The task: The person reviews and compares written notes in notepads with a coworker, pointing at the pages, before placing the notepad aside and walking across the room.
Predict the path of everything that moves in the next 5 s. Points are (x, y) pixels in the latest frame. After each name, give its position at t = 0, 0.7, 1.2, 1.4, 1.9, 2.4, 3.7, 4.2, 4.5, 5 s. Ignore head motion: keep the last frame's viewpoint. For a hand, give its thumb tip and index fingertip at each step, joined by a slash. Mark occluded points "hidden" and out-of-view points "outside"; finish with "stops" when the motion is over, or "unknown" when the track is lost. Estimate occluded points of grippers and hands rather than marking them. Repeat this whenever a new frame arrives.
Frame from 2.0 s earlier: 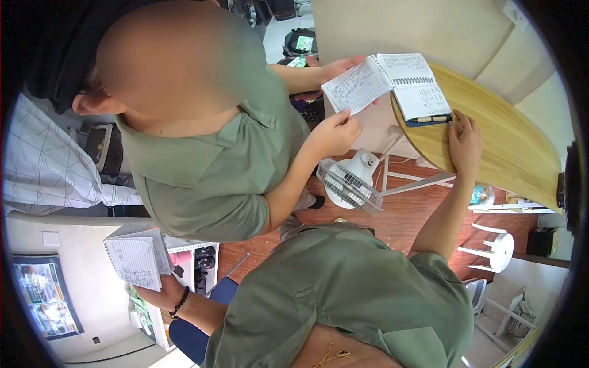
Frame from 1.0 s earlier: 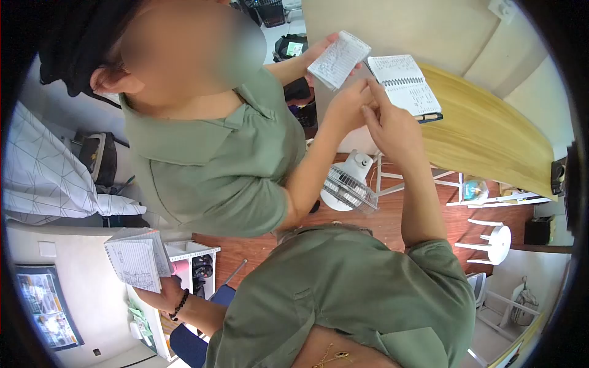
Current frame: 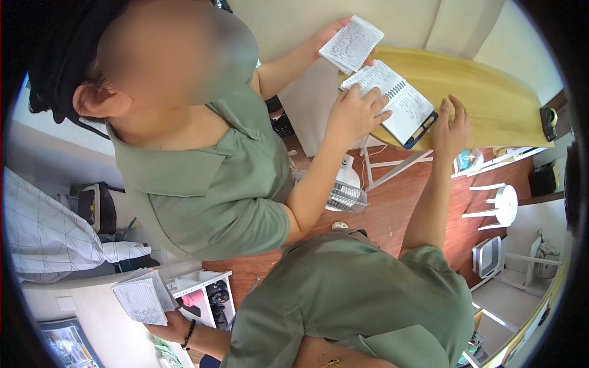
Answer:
left hand: (142, 309)/(137, 299) (143, 315)/(137, 302) (143, 321)/(138, 305) (137, 314)/(132, 298) (140, 311)/(136, 297) stops
right hand: (447, 101)/(452, 98) (438, 103)/(442, 100) (434, 104)/(436, 102) stops

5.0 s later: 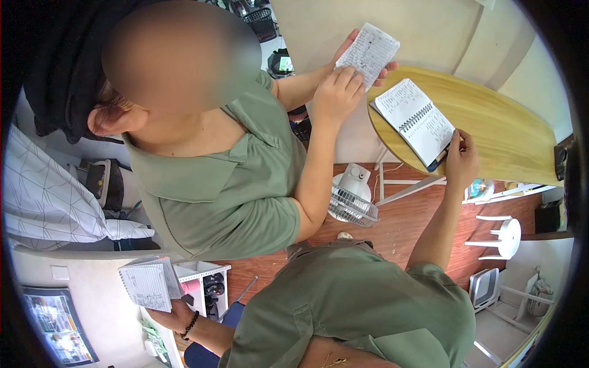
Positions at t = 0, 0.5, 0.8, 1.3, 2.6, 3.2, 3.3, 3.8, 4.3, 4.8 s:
small spiral notepad with handwritten notes: (147, 284) (146, 284) (149, 287) (151, 290) (149, 279) (147, 275) (146, 275) (145, 275) (143, 269) (145, 273)
left hand: (143, 297)/(140, 282) (140, 296)/(139, 281) (145, 299)/(143, 284) (147, 301)/(144, 287) (144, 289)/(142, 273) (141, 285)/(140, 269) stops
right hand: (458, 133)/(458, 133) (448, 109)/(457, 94) (377, 72)/(385, 49) (396, 105)/(388, 82) (474, 127)/(485, 121) (474, 125)/(484, 123) stops

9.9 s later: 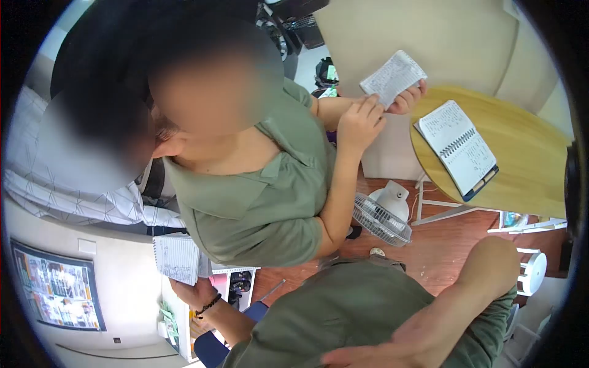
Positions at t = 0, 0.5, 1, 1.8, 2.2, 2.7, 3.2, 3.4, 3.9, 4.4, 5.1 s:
small spiral notepad with handwritten notes: (178, 259) (175, 259) (177, 264) (177, 266) (175, 268) stops
left hand: (169, 267)/(170, 250) (171, 265)/(173, 252) (169, 271)/(172, 257) (170, 273)/(171, 258) (168, 276)/(169, 261) (167, 280)/(168, 266) (166, 283)/(167, 270) (166, 283)/(168, 270) (167, 281)/(168, 267) stops
right hand: (371, 321)/(350, 316) (529, 156)/(533, 142) (512, 156)/(519, 149) unknown

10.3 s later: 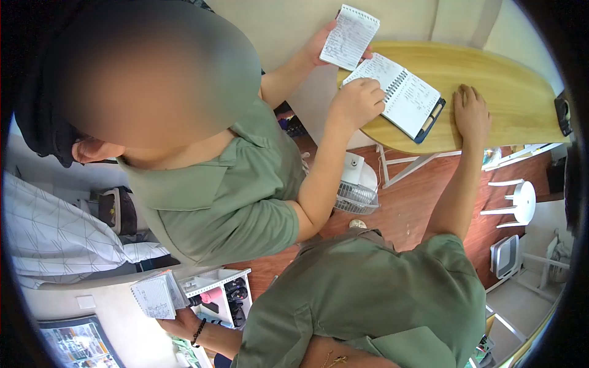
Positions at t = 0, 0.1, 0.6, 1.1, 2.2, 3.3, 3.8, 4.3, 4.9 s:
small spiral notepad with handwritten notes: (156, 296) (155, 296) (157, 291) (156, 293) (158, 297) (155, 281) (152, 281) (169, 289) (156, 273)
left hand: (151, 305)/(149, 289) (151, 305)/(148, 291) (153, 297)/(151, 280) (152, 301)/(150, 287) (152, 304)/(151, 290) (152, 288)/(150, 278) (148, 291)/(145, 276) (169, 295)/(163, 283) (148, 282)/(148, 267)
right hand: (460, 92)/(466, 87) (460, 92)/(467, 87) (460, 92)/(467, 87) (459, 93)/(466, 87) (459, 92)/(466, 86) outside outside outside (478, 55)/(472, 41)

